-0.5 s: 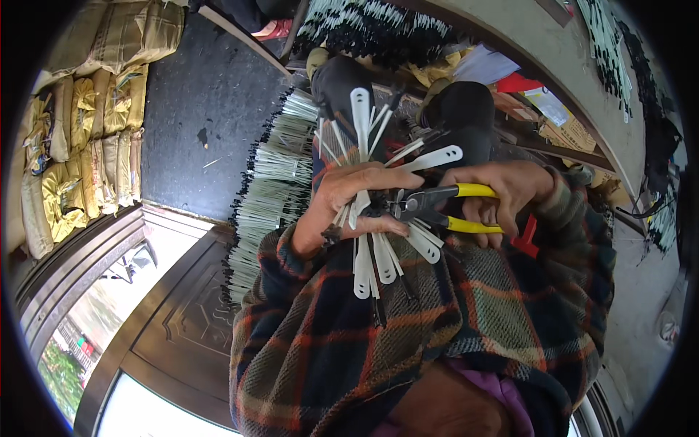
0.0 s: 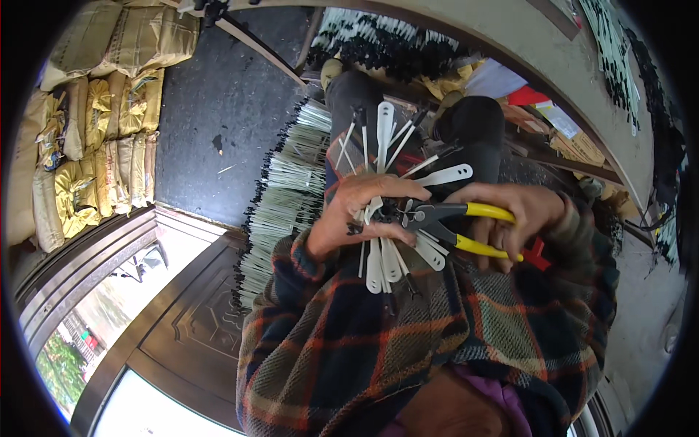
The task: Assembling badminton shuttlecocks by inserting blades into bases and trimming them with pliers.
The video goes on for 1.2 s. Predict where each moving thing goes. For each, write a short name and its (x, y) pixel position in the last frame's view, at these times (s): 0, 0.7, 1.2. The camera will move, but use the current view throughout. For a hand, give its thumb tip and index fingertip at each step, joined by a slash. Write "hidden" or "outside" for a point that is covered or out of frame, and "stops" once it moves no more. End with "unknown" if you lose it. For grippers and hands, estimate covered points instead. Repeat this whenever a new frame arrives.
black hub with white blades and ribs: (388, 211) (382, 201) (384, 190)
yellow-handled pliers: (450, 224) (436, 199) (435, 179)
left hand: (409, 253)/(420, 195) (419, 227)/(409, 178) (421, 208)/(403, 164)
right hand: (495, 256)/(454, 212) (472, 232)/(456, 194) (470, 182)/(477, 171)

